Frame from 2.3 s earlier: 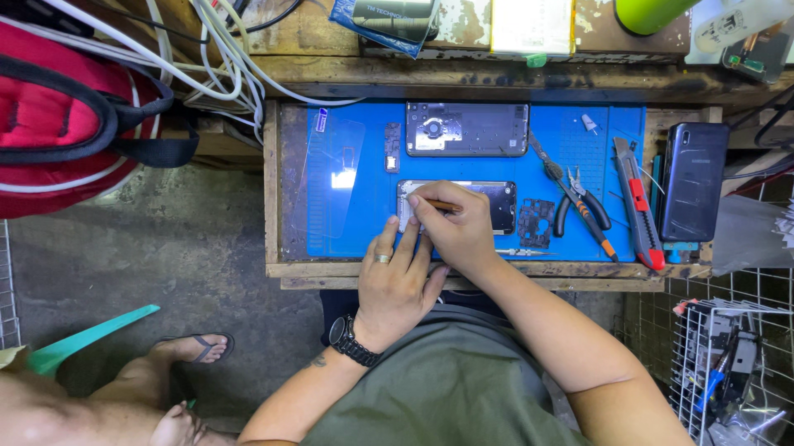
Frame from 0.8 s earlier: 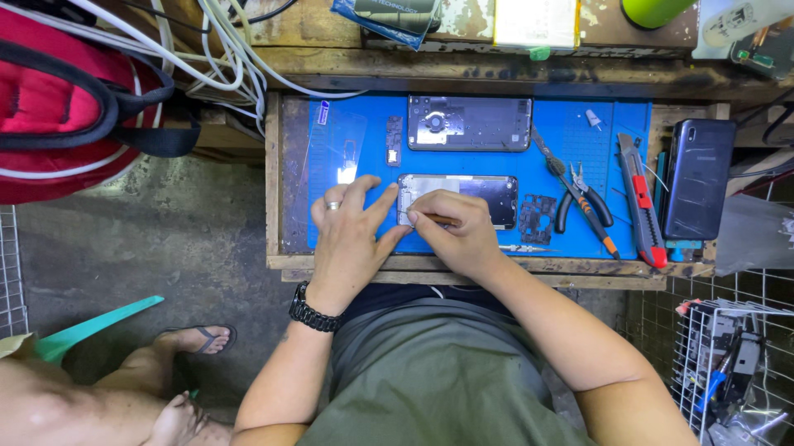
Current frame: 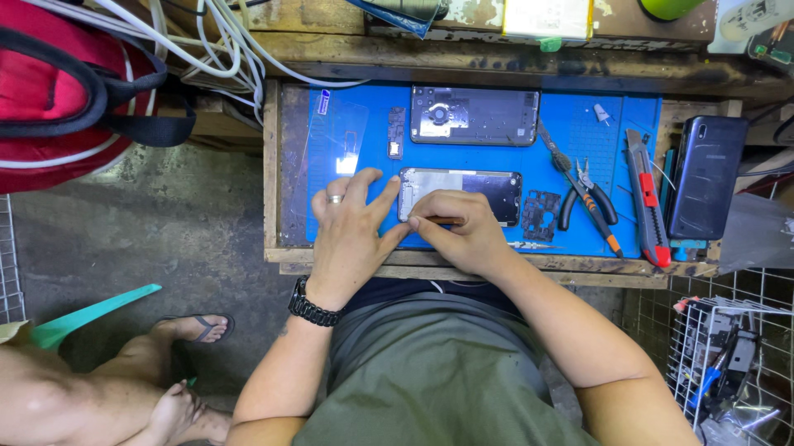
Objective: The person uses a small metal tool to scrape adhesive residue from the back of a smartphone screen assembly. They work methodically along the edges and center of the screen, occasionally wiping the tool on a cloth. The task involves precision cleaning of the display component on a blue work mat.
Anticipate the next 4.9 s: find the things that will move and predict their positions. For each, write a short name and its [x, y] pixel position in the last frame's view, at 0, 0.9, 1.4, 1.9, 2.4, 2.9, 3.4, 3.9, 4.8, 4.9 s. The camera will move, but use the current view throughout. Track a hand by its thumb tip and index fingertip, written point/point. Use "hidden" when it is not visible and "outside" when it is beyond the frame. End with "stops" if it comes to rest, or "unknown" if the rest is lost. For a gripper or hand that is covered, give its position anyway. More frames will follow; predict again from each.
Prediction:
black and orange toothbrush: [587, 203] [587, 203] [604, 190] [452, 185] [436, 223] [448, 205] [445, 186] [445, 191] [454, 218] [446, 222]
left hand: [412, 226]/[396, 180] [418, 235]/[403, 169] [417, 232]/[396, 163] [417, 235]/[392, 157] [417, 232]/[383, 151] [415, 232]/[385, 154] [417, 231]/[386, 154] [417, 233]/[389, 157] [425, 246]/[407, 179] [424, 246]/[406, 179]
right hand: [414, 220]/[415, 220] [601, 189]/[601, 168] [592, 194]/[599, 185] [465, 208]/[450, 179] [459, 238]/[436, 209] [463, 224]/[440, 196] [464, 222]/[441, 194] [463, 228]/[440, 201] [483, 248]/[451, 219] [471, 251]/[440, 221]

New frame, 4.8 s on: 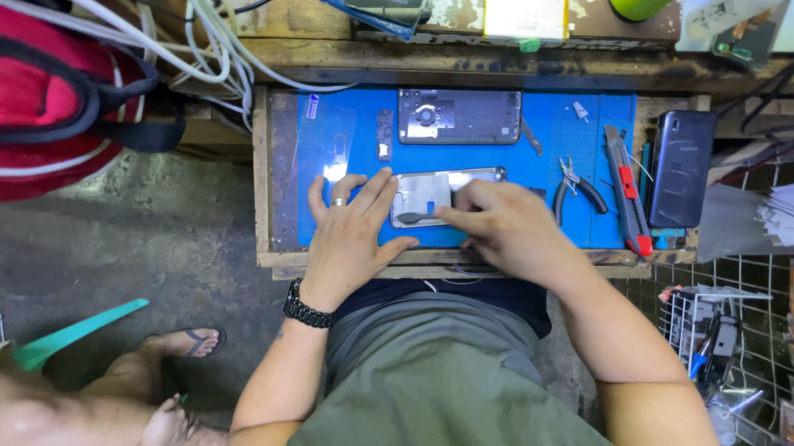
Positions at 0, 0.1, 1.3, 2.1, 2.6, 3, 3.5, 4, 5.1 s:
black and orange toothbrush: [440, 218] [433, 222] [431, 208] [558, 195] [543, 192] stops
left hand: [414, 247]/[393, 182] [413, 247]/[392, 181] [406, 236]/[366, 159] [404, 235]/[389, 190] [402, 233]/[395, 218] stops
right hand: [470, 246]/[437, 219] [459, 249]/[427, 221] [450, 206]/[427, 192] [585, 192]/[549, 185] [411, 187]/[407, 177] [405, 187]/[403, 181] [403, 189]/[399, 184] stops

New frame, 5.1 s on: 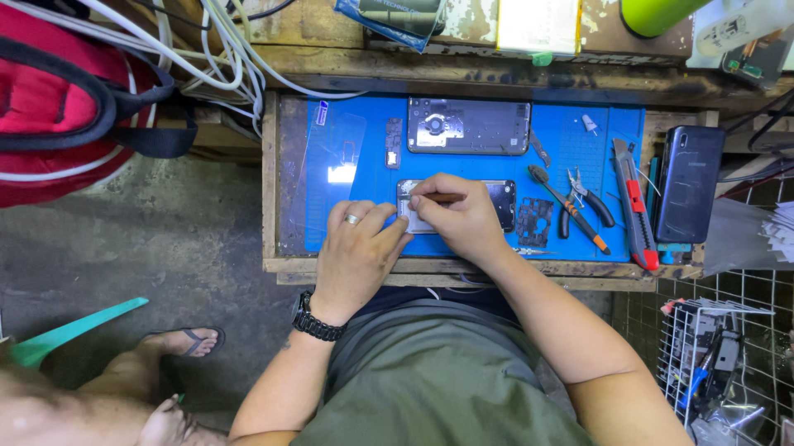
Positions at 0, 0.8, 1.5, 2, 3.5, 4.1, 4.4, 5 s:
small brown-handled metal scraper: [438, 198] [439, 187] [441, 187] [437, 197] [562, 169] hidden hidden hidden
black and orange toothbrush: [568, 208] [568, 208] [568, 208] [568, 208] [568, 208] [563, 203] [446, 221] [451, 171]
left hand: [411, 239]/[405, 221] [412, 237]/[406, 222] [411, 238]/[406, 221] [410, 236]/[387, 179] [409, 240]/[403, 194] [390, 224]/[380, 189] [384, 220]/[378, 193] [411, 234]/[385, 195]
right hand: [416, 199]/[412, 194] [417, 189]/[412, 185] [416, 186]/[412, 188] [416, 195]/[412, 193] [548, 197]/[544, 174] [554, 215]/[554, 203] [473, 239]/[444, 221] [470, 206]/[447, 181]

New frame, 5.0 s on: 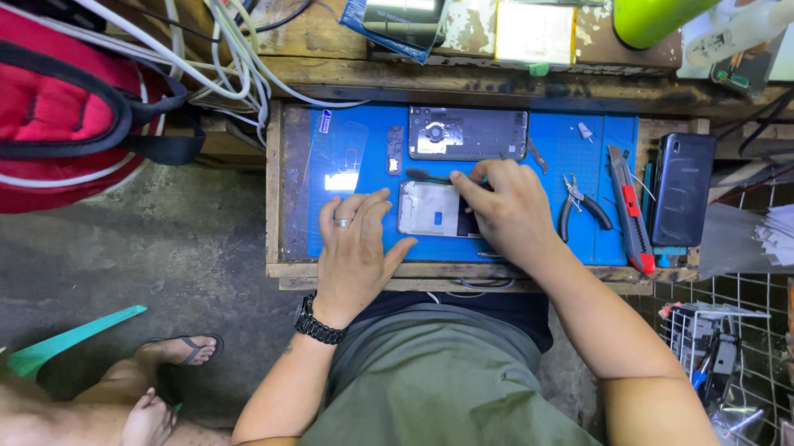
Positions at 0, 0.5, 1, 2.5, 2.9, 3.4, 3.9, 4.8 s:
phone screen assembly with silver and black back: [454, 211] [451, 218] [464, 210] [431, 253] [451, 245] [469, 242] stops
small brown-handled metal scraper: hidden hidden hidden hidden hidden hidden [528, 285] [536, 301]
black and orange toothbrush: [450, 181] [516, 186] [520, 222] [583, 218] stops
slim silver precision screwdriver: [499, 255] [499, 255] [499, 255] [521, 252] [570, 255] stops
left hand: [412, 241]/[386, 204] [408, 247]/[398, 206] [435, 229]/[445, 181] [425, 323]/[402, 269] [467, 314]/[452, 283] [496, 303]/[482, 259] stops
right hand: [471, 213]/[447, 189] [530, 206]/[520, 180] [537, 250]/[525, 222] [515, 267]/[511, 250] [583, 271]/[582, 241] [532, 286]/[532, 272] [521, 294]/[531, 286] [521, 289]/[539, 291]

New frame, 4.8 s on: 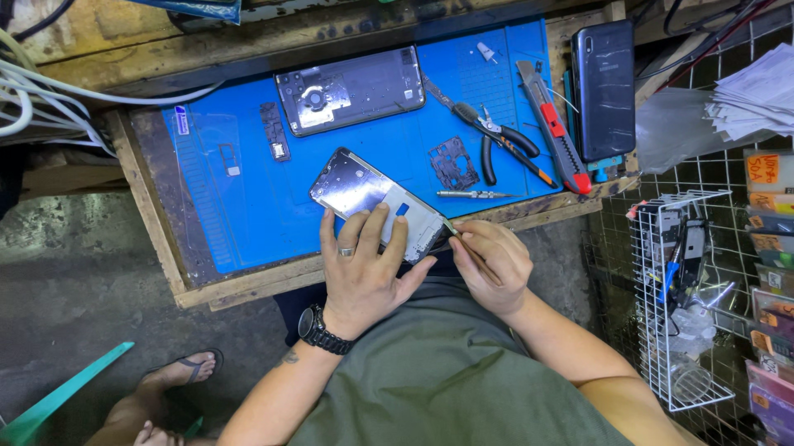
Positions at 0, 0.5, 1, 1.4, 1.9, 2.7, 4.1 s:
small brown-handled metal scraper: [469, 248] [462, 240] [433, 215] [437, 217] [403, 192] [394, 187] [398, 179]
right hand: [452, 239]/[468, 237] [449, 236]/[462, 233] [432, 222]/[441, 219] [434, 223]/[443, 219] [407, 204]/[412, 198] [402, 201]/[407, 194] [402, 191]/[408, 183]

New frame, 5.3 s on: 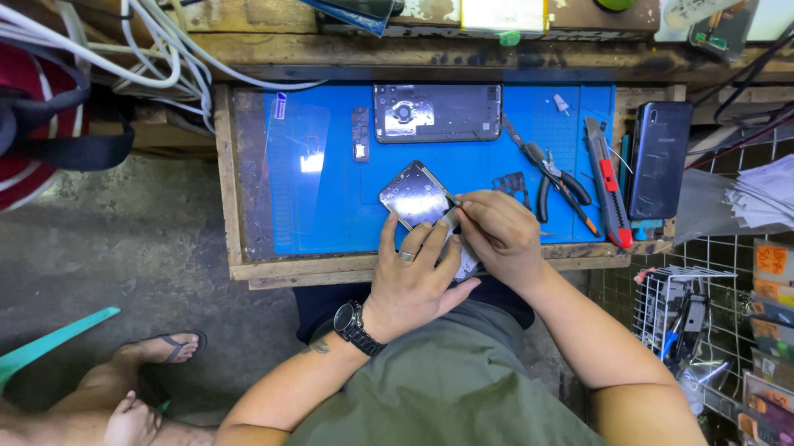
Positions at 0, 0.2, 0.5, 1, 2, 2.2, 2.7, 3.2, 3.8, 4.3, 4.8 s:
small brown-handled metal scraper: [455, 202] [454, 200] [450, 197] [443, 188] [439, 183] [431, 177] [434, 174] [430, 174] [425, 169] hidden hidden
right hand: [457, 210]/[463, 204] [457, 209]/[463, 204] [452, 204]/[457, 199] [448, 202]/[454, 197] [440, 191]/[446, 184] [438, 189]/[443, 182] [436, 187]/[440, 180] [428, 183]/[434, 177] [425, 180]/[431, 173] [456, 184]/[460, 165] [543, 220]/[544, 201]

